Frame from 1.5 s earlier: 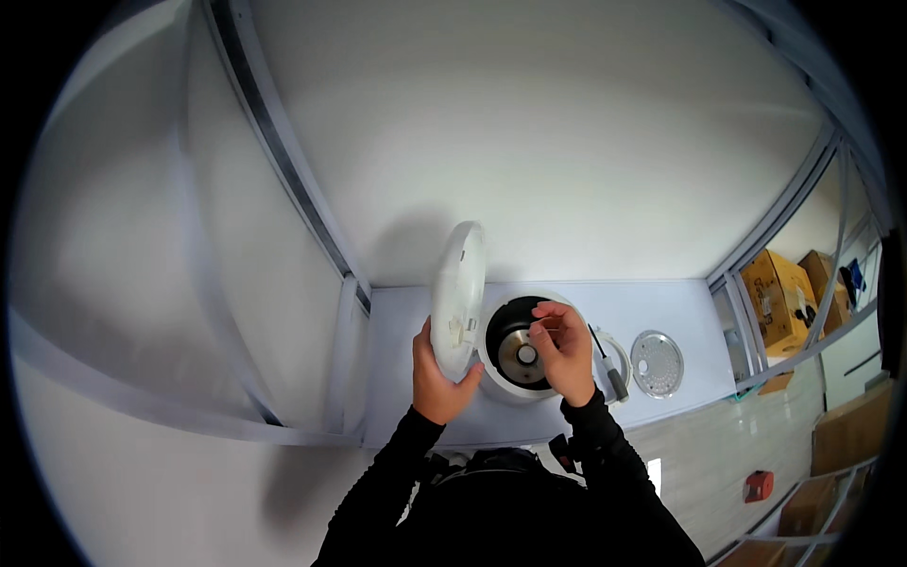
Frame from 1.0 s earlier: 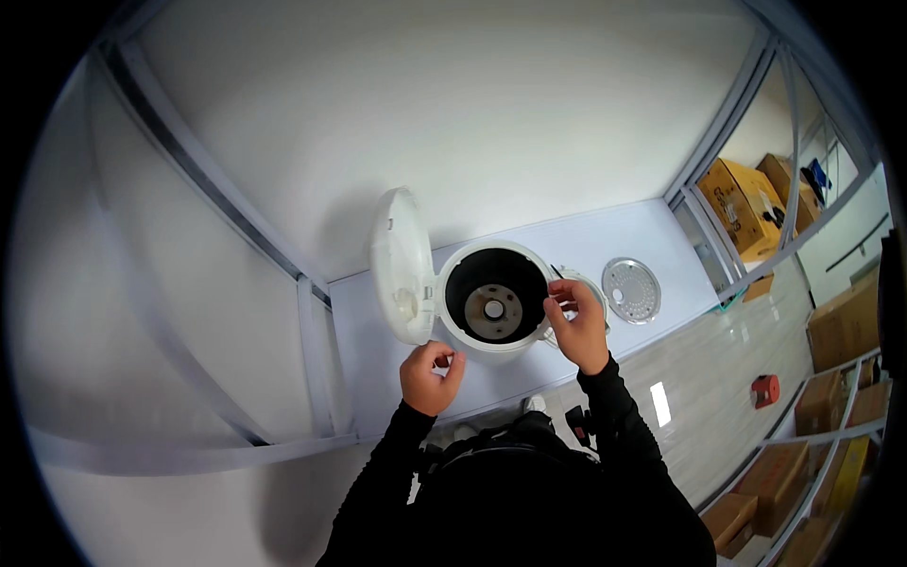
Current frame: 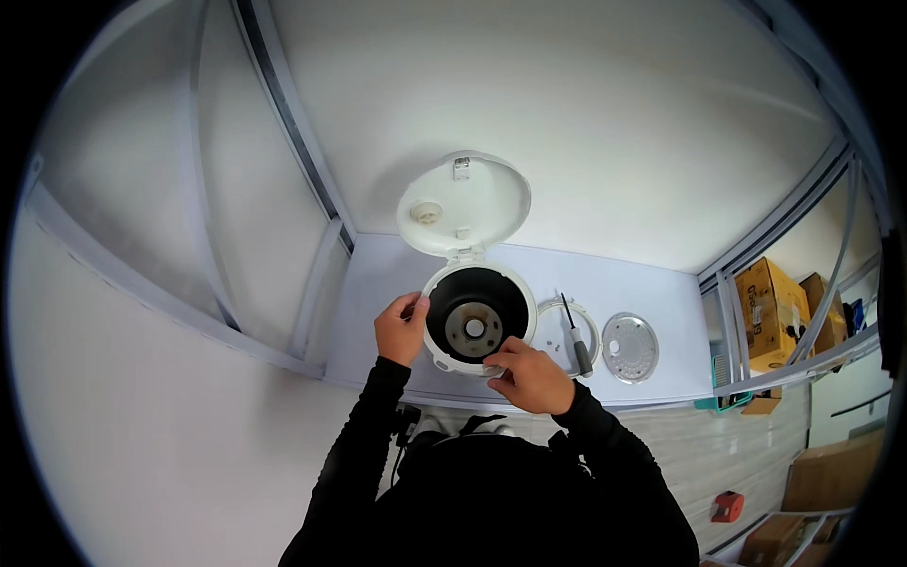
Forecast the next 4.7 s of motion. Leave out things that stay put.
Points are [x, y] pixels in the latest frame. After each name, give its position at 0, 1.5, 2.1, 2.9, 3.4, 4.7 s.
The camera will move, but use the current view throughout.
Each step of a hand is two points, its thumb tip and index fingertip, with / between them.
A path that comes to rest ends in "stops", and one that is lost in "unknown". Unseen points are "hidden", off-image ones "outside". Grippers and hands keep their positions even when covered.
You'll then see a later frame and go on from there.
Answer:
gray-handled screwdriver: [575, 336] [575, 336] [572, 334] [595, 330] [621, 332] [614, 378]
left hand: [426, 306]/[416, 292] [435, 295]/[427, 273] [559, 360]/[562, 349] [551, 351]/[549, 343] stops
right hand: [494, 385]/[488, 366] [480, 366]/[477, 358] [564, 358]/[580, 340] [596, 354]/[601, 332] [618, 355]/[624, 333] [623, 399]/[628, 372]

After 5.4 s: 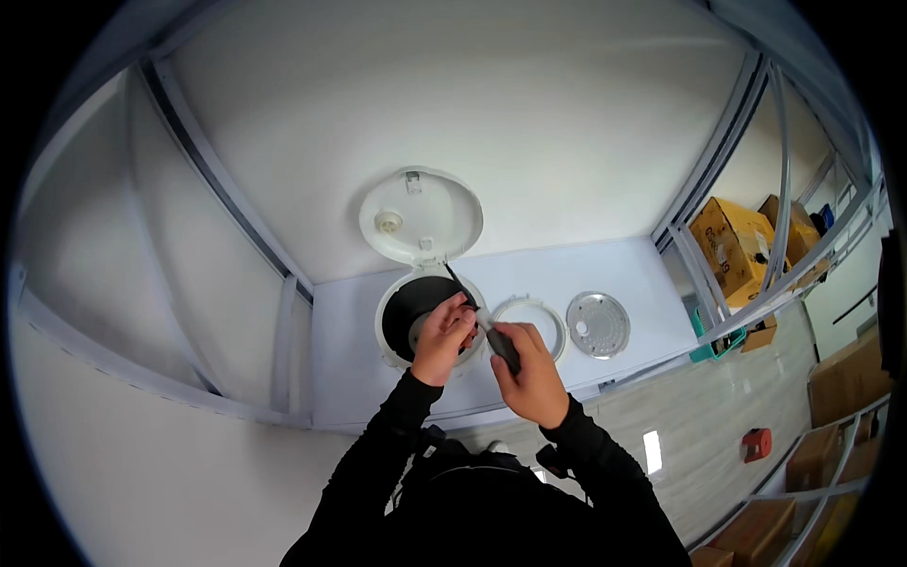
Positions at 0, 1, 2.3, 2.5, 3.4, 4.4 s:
gray-handled screwdriver: [483, 318] [439, 287] stops
small metal screw: [445, 262] [427, 240] stops
left hand: [461, 309]/[464, 295] [447, 292]/[459, 284] [446, 291]/[457, 284] [439, 288]/[454, 277] [447, 293]/[454, 276] [442, 287]/[455, 280]
right hand: [498, 362]/[497, 326] [440, 327]/[449, 299] [426, 326]/[457, 299] [435, 324]/[465, 302] [435, 327]/[458, 305] [443, 324]/[465, 300]

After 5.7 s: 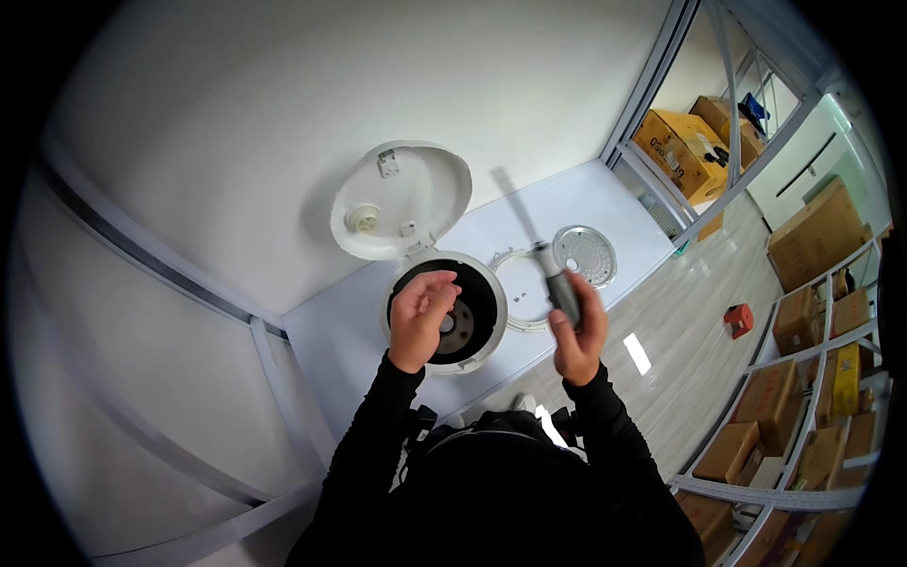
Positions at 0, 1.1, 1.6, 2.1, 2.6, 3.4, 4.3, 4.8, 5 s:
gray-handled screwdriver: [544, 257] [641, 225] [612, 228] [592, 268] [593, 272] [594, 277] [451, 263] [442, 268] [448, 257]
small metal screw: hidden hidden hidden [528, 255] [527, 265] [532, 266] [401, 209] [395, 203] [399, 182]
left hand: [450, 287]/[452, 274] [505, 308]/[499, 302] [518, 289]/[515, 289] [529, 259]/[531, 259] [523, 264]/[527, 265] [533, 266]/[528, 264] [434, 281]/[431, 262] [443, 287]/[431, 255] [447, 273]/[437, 239]
right hand: [552, 311]/[564, 273] [637, 252]/[640, 236] [616, 258]/[616, 241] [607, 285]/[598, 265] [610, 287]/[599, 266] [616, 291]/[600, 273] [485, 315]/[474, 272] [466, 328]/[464, 283] [469, 320]/[468, 271]

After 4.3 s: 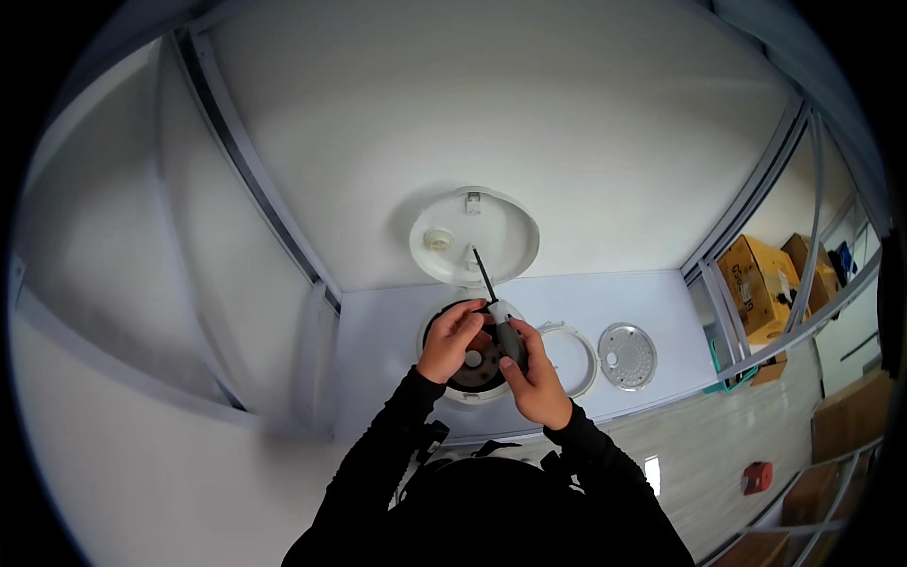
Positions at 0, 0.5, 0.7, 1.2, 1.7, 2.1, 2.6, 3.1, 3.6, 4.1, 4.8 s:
gray-handled screwdriver: [497, 309] [487, 309] [494, 300] [485, 282] [482, 273] [476, 264] [477, 269] [480, 267] [473, 265] [486, 266] [486, 267]
small metal screw: [473, 247] [469, 239] [476, 223] [467, 216] [462, 213] [457, 210] [462, 212] [459, 209] [457, 208] [462, 208] [466, 209]
left hand: [478, 317]/[484, 302] [482, 325]/[484, 295] [489, 314]/[493, 284] [479, 293]/[490, 274] [474, 281]/[488, 266] [470, 271]/[491, 259] [465, 262]/[497, 258] [467, 262]/[497, 260] [464, 267]/[489, 264] [479, 280]/[495, 263] [475, 269]/[501, 254]
right hand: [505, 363]/[512, 323] [482, 364]/[498, 327] [486, 357]/[503, 318] [474, 337]/[493, 302] [471, 318]/[492, 290] [461, 306]/[488, 284] [461, 331]/[489, 284] [462, 317]/[486, 271] [459, 329]/[465, 280] [482, 318]/[492, 277] [469, 312]/[496, 289]

